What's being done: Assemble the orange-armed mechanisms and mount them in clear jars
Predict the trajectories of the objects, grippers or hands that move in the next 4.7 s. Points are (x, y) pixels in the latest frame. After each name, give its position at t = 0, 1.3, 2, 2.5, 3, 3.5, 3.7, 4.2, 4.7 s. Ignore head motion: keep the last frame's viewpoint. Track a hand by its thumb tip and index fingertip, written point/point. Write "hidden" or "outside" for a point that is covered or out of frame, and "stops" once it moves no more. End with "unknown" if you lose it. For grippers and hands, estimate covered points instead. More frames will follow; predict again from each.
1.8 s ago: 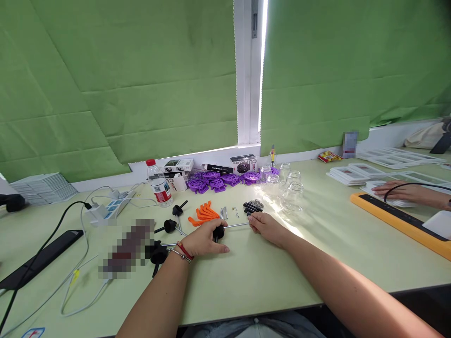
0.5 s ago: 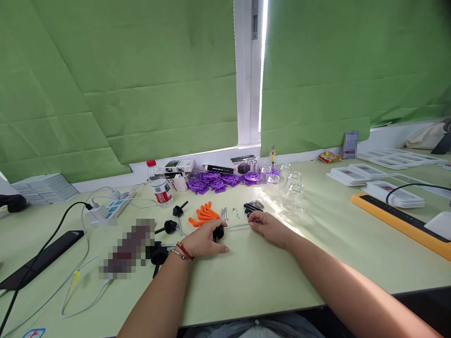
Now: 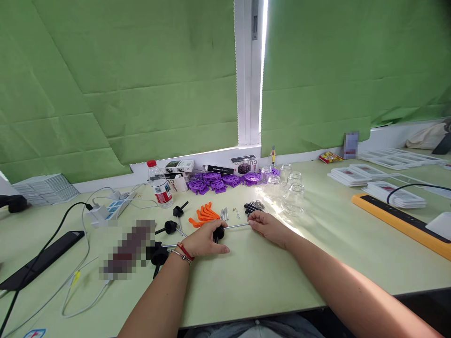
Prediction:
black knob mechanism with metal rod: (219, 233) (219, 233) (220, 234) (191, 206) (189, 213) (187, 220) stops
black knob mechanism with metal rod: (178, 211) (178, 211) (178, 211) (179, 210) (180, 209) (181, 209) (179, 209) (174, 188) (220, 222)
left hand: (229, 252)/(229, 228) (229, 254)/(229, 229) (230, 255)/(230, 230) (206, 215)/(195, 203) (201, 217)/(185, 213) (187, 204)/(181, 203) (183, 211)/(180, 207) (179, 191)/(174, 186) (230, 222)/(225, 221)

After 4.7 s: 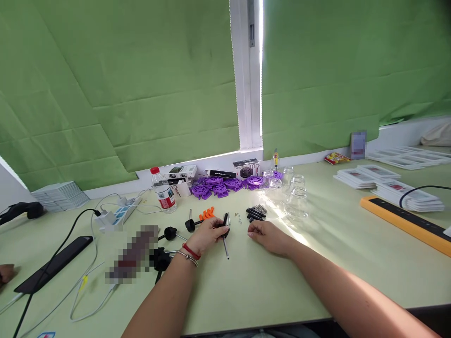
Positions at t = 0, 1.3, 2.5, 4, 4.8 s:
black knob mechanism with metal rod: (221, 228) (199, 216) (218, 236) (216, 238) (216, 239)
left hand: (231, 228)/(227, 226) (205, 213)/(203, 208) (230, 229)/(228, 230) stops
right hand: (250, 233)/(251, 236) (237, 210)/(236, 214) (244, 218)/(248, 220) (247, 227)/(250, 230) (248, 229)/(250, 232)

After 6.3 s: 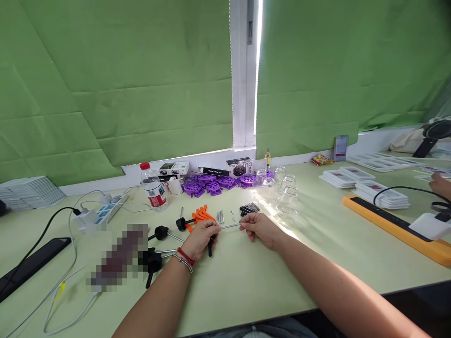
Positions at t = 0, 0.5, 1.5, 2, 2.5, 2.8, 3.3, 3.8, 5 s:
right hand: (239, 225)/(241, 224) (239, 224)/(243, 228) (239, 222)/(243, 228) (240, 219)/(245, 233) (239, 222)/(243, 231) stops

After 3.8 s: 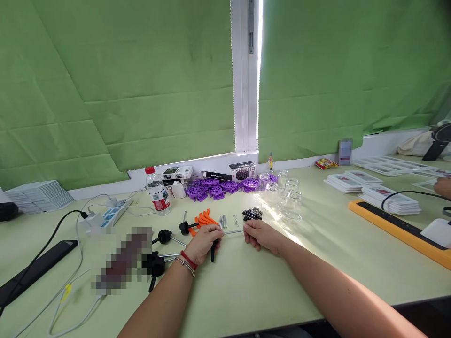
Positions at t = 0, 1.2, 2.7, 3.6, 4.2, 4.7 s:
black knob mechanism with metal rod: (214, 241) (214, 242) (213, 241) (214, 244) (186, 210) (181, 216)
left hand: (225, 234)/(222, 235) (226, 233)/(223, 235) (225, 234)/(222, 236) (226, 234)/(223, 236) (193, 212)/(194, 208) (181, 218)/(181, 219)

